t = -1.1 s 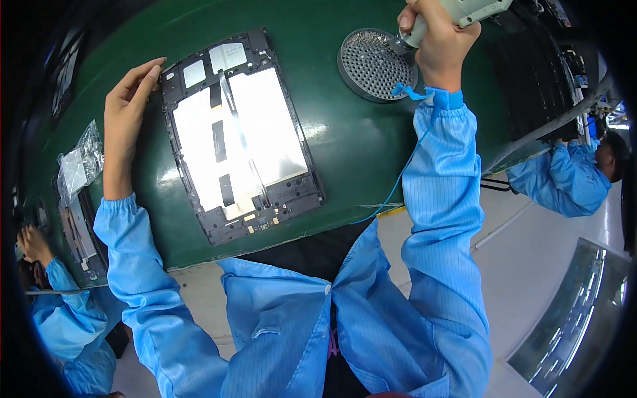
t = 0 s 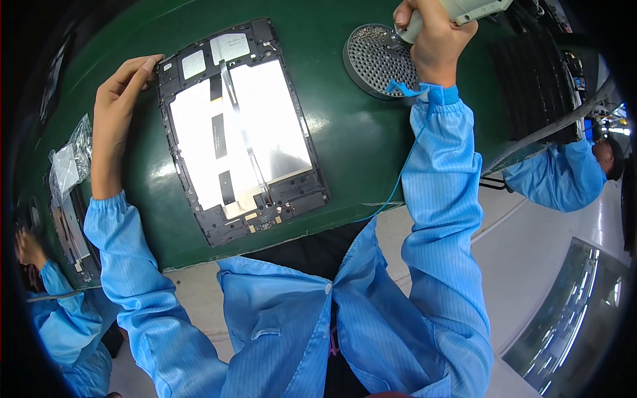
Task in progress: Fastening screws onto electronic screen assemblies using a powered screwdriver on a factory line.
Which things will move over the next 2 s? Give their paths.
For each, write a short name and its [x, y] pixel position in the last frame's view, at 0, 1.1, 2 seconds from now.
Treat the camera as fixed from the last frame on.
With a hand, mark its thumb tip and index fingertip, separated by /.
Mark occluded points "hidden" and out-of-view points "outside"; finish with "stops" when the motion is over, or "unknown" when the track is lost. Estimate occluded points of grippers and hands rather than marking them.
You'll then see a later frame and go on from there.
left hand: [151, 66]/[158, 59] [168, 57]/[174, 53] [163, 58]/[168, 57]

